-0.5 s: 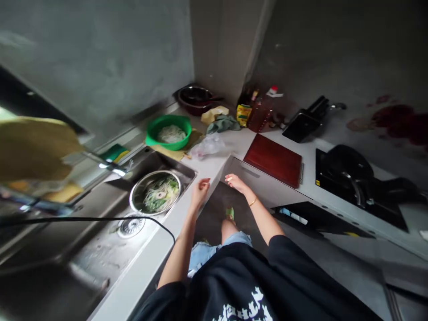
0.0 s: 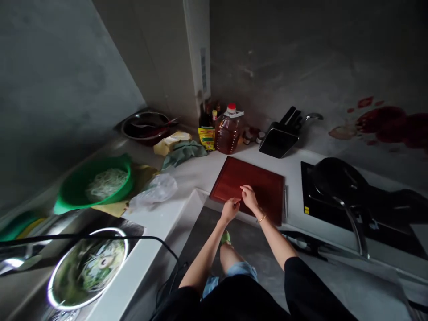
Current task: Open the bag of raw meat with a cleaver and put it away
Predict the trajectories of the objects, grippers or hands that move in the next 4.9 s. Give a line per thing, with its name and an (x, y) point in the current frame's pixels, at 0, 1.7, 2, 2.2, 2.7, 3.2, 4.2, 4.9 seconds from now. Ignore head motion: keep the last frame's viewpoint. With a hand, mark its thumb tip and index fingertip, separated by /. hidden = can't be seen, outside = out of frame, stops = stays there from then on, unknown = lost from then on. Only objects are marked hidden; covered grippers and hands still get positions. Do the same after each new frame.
clear plastic bag of raw meat: (154, 193) (158, 191) (157, 191) (160, 199) (157, 198) (145, 205) hidden (156, 199)
black cleaver: hidden hidden hidden (154, 166) (159, 162) (146, 172) (150, 179) (166, 173)
left hand: (237, 204)/(241, 199) (160, 189)/(156, 182) (157, 210)/(154, 205) (161, 222)/(151, 213) (162, 201)/(164, 198) (141, 206)/(141, 199) unknown

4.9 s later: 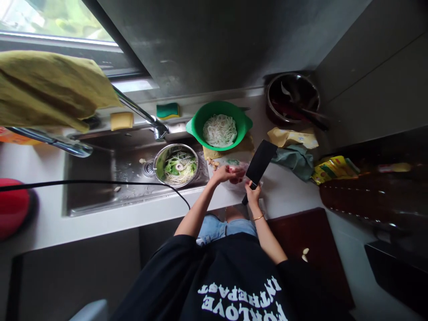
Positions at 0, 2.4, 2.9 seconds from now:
clear plastic bag of raw meat: (233, 170) (232, 188) (230, 188)
black cleaver: (260, 164) (219, 194) (218, 195)
left hand: (236, 175)/(232, 174) (213, 186)/(213, 186) (215, 189)/(214, 191)
right hand: (247, 184)/(250, 186) (228, 211)/(229, 214) (225, 207)/(230, 208)

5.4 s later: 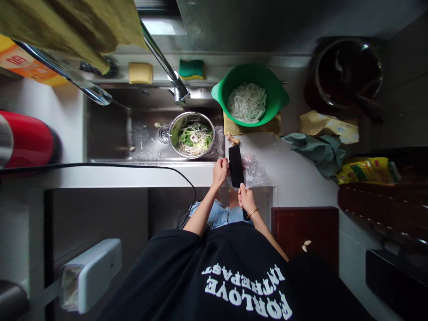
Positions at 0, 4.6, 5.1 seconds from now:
clear plastic bag of raw meat: (251, 170) (248, 172) (240, 170)
black cleaver: (236, 169) (231, 155) (259, 155)
left hand: (226, 161)/(227, 161) (234, 167)/(231, 172) (214, 160)/(211, 167)
right hand: (241, 183)/(238, 194) (235, 176)/(232, 182) (248, 183)/(254, 189)

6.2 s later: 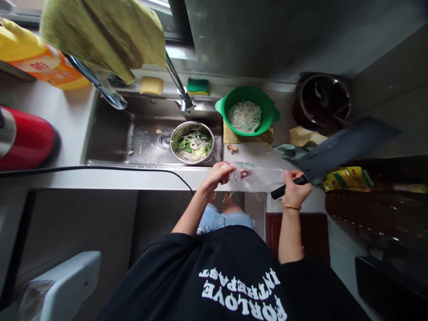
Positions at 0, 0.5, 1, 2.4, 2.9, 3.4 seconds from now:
clear plastic bag of raw meat: (259, 177) (287, 163) (281, 168) stops
black cleaver: (338, 152) (366, 140) (196, 130) (149, 135) (151, 135) (142, 135)
small piece of raw meat: (229, 171) (245, 159) hidden (130, 117) (138, 120) (135, 118)
left hand: (236, 167)/(232, 171) (248, 146)/(253, 150) (178, 113)/(181, 110) (124, 110)/(130, 108) (132, 112)/(137, 113) (139, 120)/(134, 116)
right hand: (285, 172)/(292, 179) (315, 167)/(317, 176) (192, 156)/(200, 159) (146, 139)/(154, 144) (153, 142)/(162, 142) (152, 142)/(159, 140)

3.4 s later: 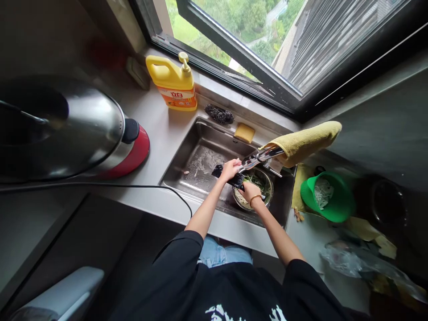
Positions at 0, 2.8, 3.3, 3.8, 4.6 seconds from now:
black cleaver: (229, 177) (258, 190) (262, 217) outside outside
small piece of raw meat: (238, 167) (208, 174) (216, 182) (306, 259) outside
left hand: (240, 169)/(240, 166) (212, 178)/(213, 175) (223, 183)/(222, 180) (334, 281)/(324, 273) outside
right hand: (239, 189)/(243, 188) (263, 195)/(265, 194) (260, 239)/(258, 241) outside outside

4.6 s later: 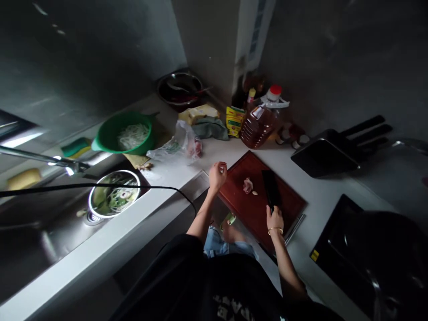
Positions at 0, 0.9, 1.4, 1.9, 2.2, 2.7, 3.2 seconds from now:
clear plastic bag of raw meat: (182, 144) (174, 143) (172, 147) (179, 147) (188, 143) (188, 149) (185, 153)
left hand: (224, 167)/(225, 164) (133, 146)/(137, 148) (123, 133)/(132, 138) (156, 123)/(164, 126) (177, 141)/(180, 139) (171, 139)/(177, 136) (157, 147)/(160, 146)
right hand: (268, 206)/(272, 206) (173, 124)/(176, 119) (168, 125)/(168, 128) (163, 129)/(164, 127) (171, 124)/(173, 136) (182, 137)/(179, 136) (195, 141)/(200, 143)

